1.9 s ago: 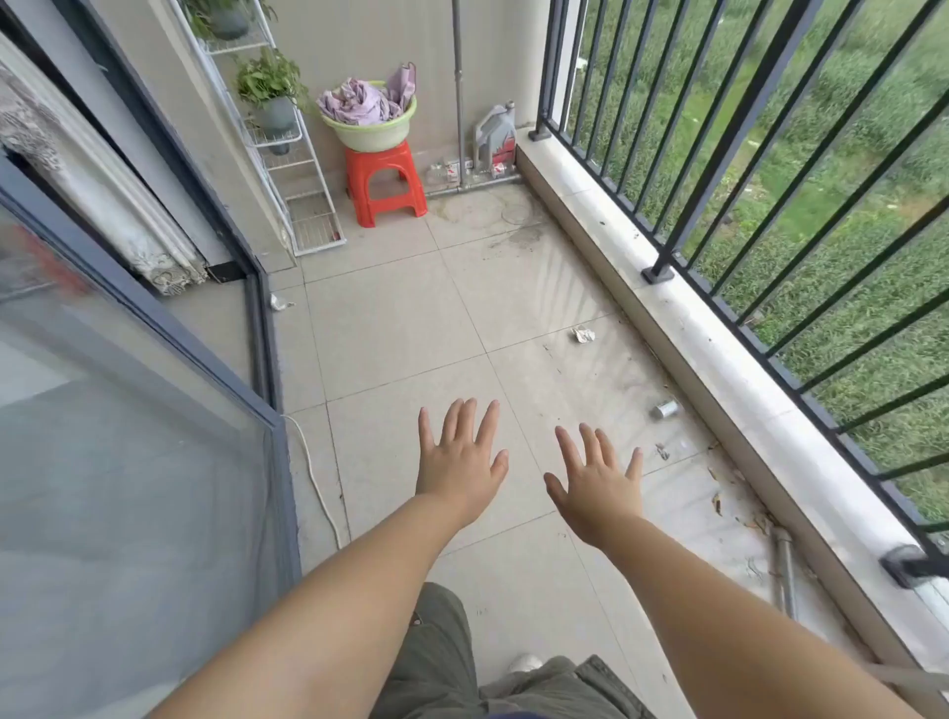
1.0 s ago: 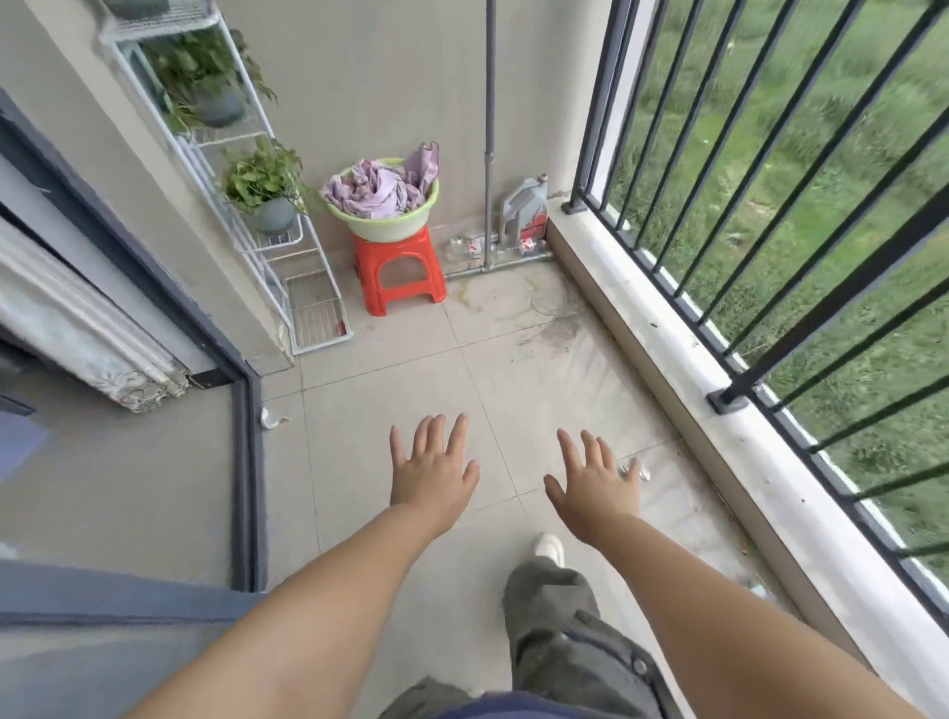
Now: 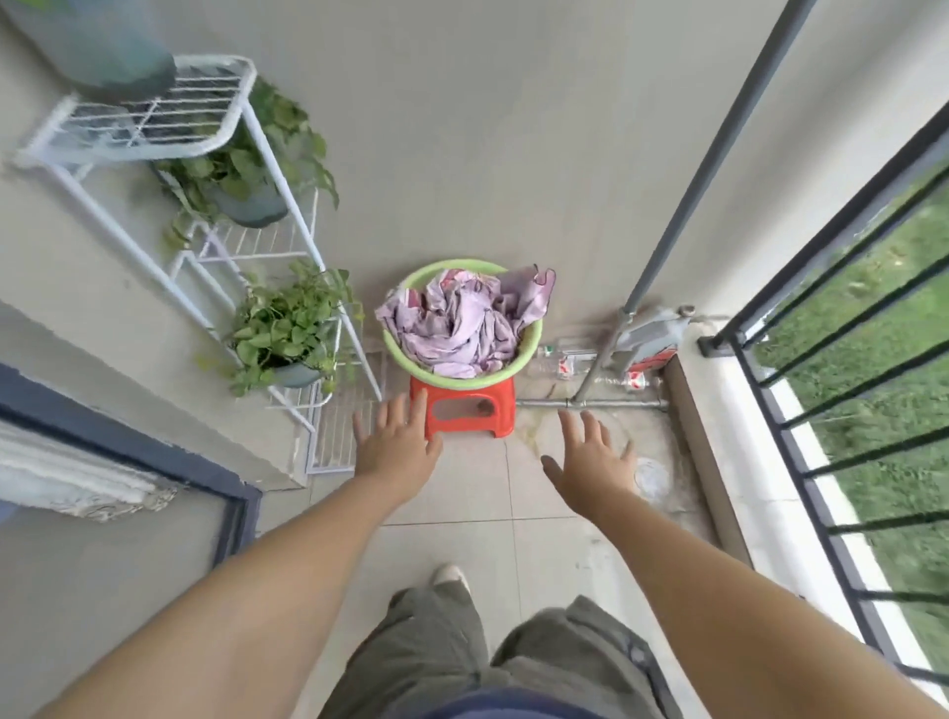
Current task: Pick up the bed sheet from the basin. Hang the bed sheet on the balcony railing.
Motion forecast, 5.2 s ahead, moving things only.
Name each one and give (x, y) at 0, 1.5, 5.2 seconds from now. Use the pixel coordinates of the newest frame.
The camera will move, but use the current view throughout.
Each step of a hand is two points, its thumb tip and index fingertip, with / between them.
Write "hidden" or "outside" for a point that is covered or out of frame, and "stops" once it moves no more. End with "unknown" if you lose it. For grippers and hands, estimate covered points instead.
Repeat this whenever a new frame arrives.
pink patterned bed sheet: (463, 320) (462, 248) hidden
left hand: (435, 425)/(419, 380) (443, 274)/(427, 261) unknown
right hand: (546, 451)/(563, 403) (472, 232)/(477, 241) unknown

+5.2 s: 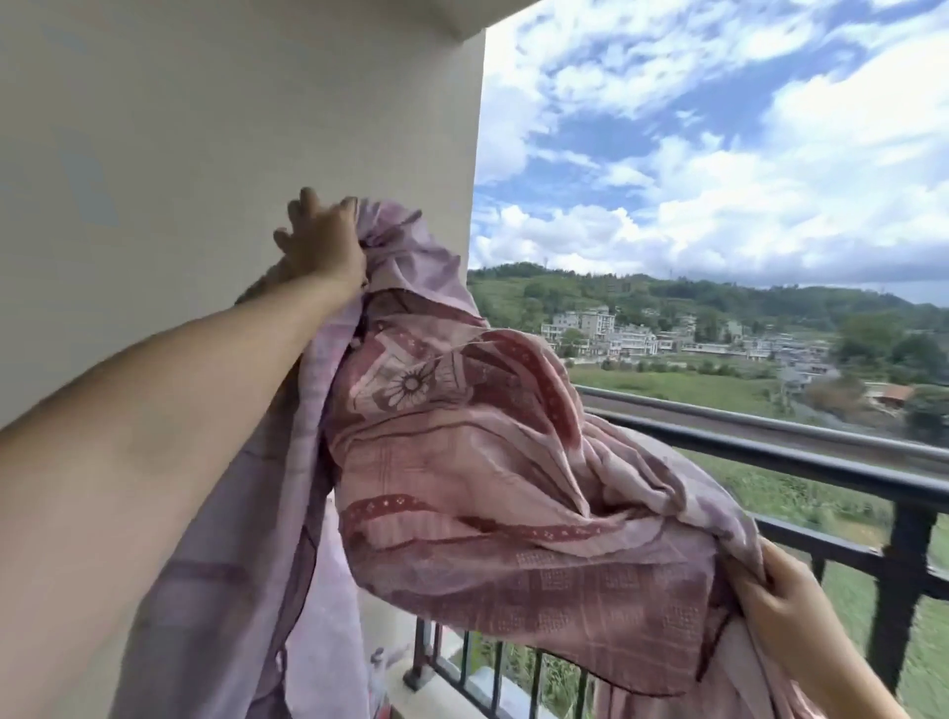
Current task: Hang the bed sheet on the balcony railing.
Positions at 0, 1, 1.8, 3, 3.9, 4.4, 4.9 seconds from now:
pink patterned bed sheet: (445, 497) hidden (709, 551) (449, 510) (434, 426) (369, 449) (370, 474)

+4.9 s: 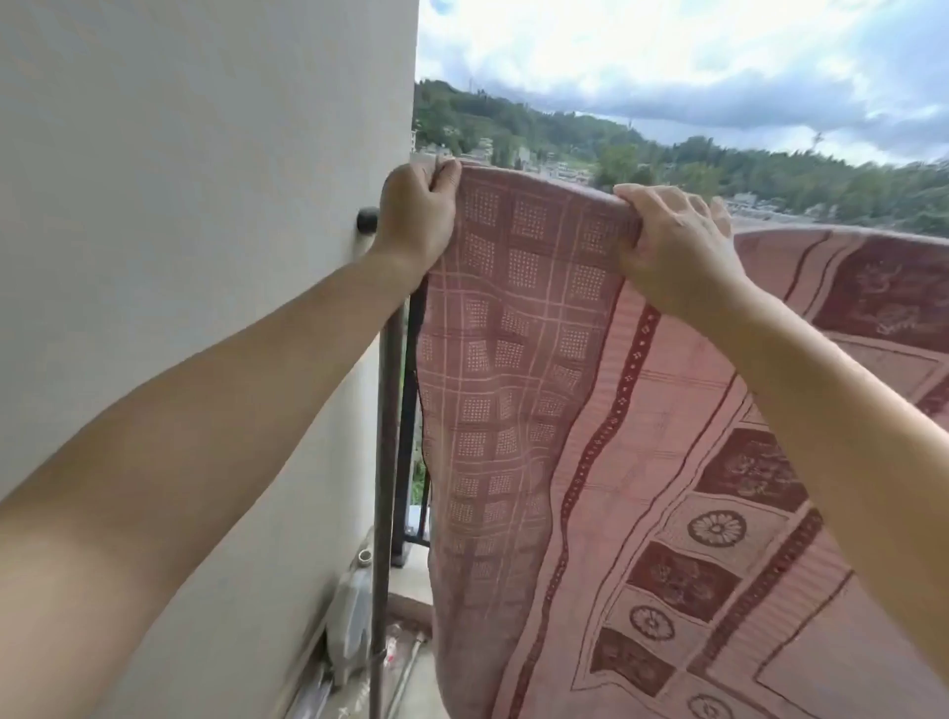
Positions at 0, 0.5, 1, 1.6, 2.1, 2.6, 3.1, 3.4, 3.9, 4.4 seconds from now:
pink patterned bed sheet: (660, 452) (748, 447) (776, 432) outside outside outside outside outside outside outside
left hand: (456, 161)/(467, 202) (532, 215)/(543, 183) outside outside outside outside outside outside outside outside
right hand: (607, 234)/(619, 186) (662, 257)/(685, 181) outside outside outside outside outside outside outside outside

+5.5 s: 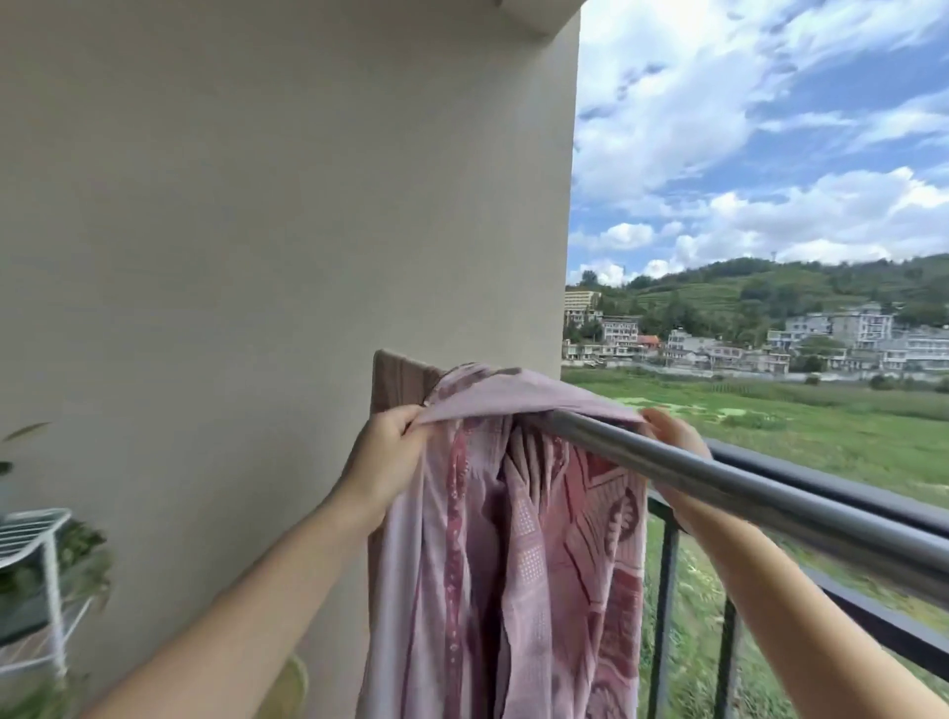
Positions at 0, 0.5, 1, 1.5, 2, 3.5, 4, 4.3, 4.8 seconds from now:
pink patterned bed sheet: (504, 549) (500, 474) (487, 561) (594, 480) (533, 566) hidden hidden hidden hidden
left hand: (443, 417)/(446, 442) (407, 286)/(396, 312) (512, 488)/(484, 455) (481, 287)/(487, 334) (522, 425)/(523, 412) unknown
right hand: (622, 420)/(610, 439) (618, 327)/(619, 331) (540, 503)/(547, 493) (756, 225)/(722, 232) (615, 483)/(594, 426) unknown

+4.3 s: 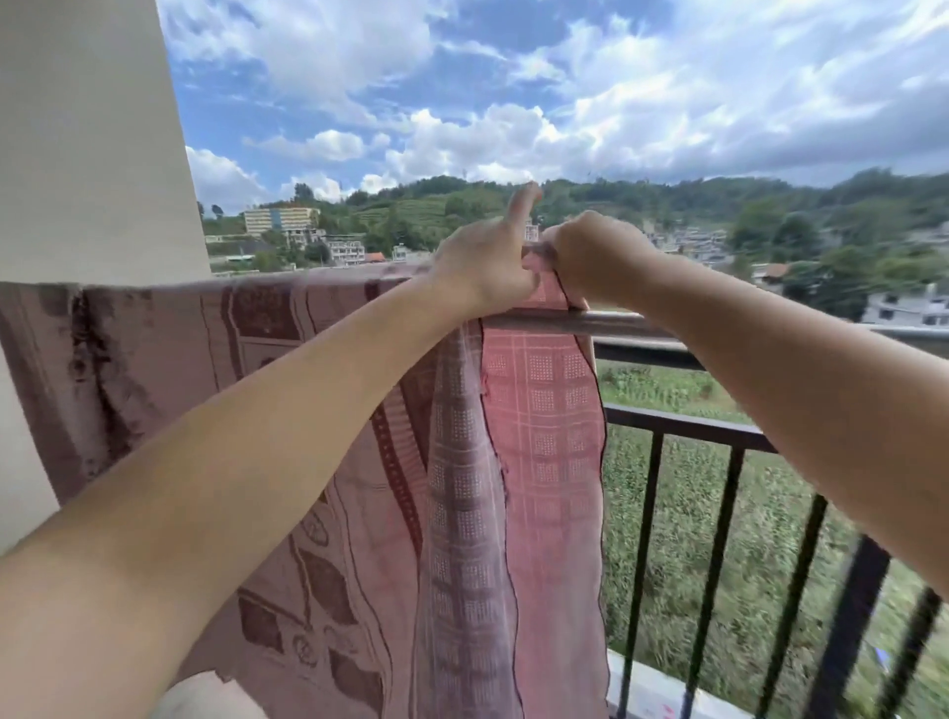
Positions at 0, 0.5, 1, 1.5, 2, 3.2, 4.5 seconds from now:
pink patterned bed sheet: (363, 482) (535, 550) (657, 585) (677, 580) (903, 593) hidden (308, 415)
left hand: (531, 267)/(542, 196) (706, 280)/(700, 283) (834, 323)/(808, 340) outside outside unknown
right hand: (566, 253)/(557, 268) (806, 304)/(826, 323) (837, 316)/(852, 317) (943, 305)/(935, 324) outside unknown

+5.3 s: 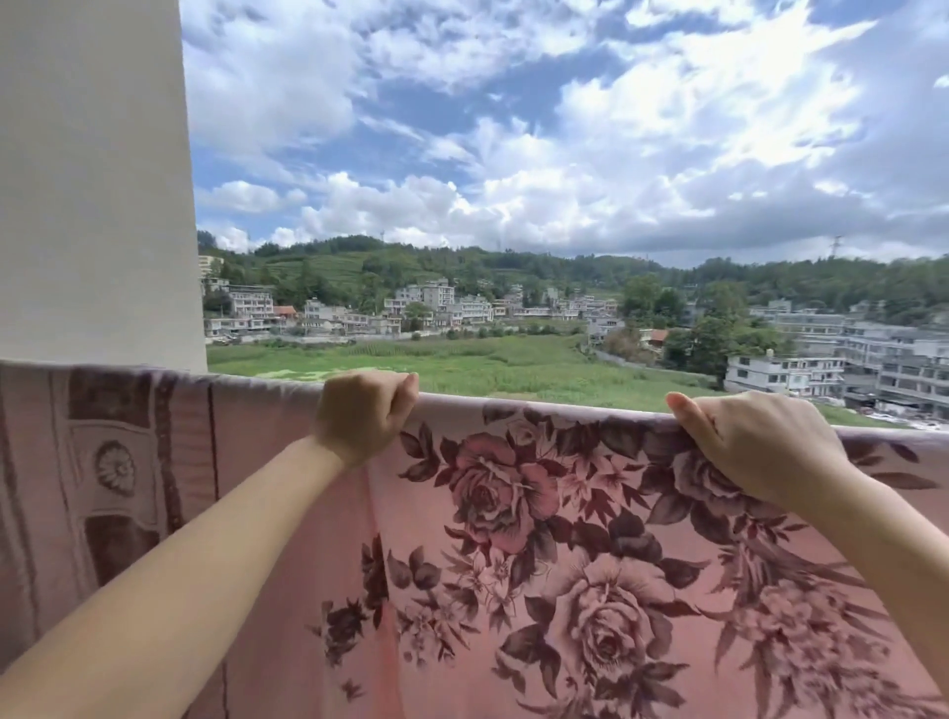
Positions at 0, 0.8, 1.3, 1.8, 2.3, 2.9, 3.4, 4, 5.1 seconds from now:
pink patterned bed sheet: (497, 556) (162, 543) (57, 500) (9, 475) outside outside (74, 524) (195, 678) outside
left hand: (408, 372)/(385, 413) (149, 356)/(167, 376) outside/(17, 368) outside outside outside outside/(8, 504) outside outside
right hand: (677, 401)/(710, 439) (170, 362)/(209, 368) (92, 351)/(156, 381) outside outside outside outside/(25, 619) outside outside

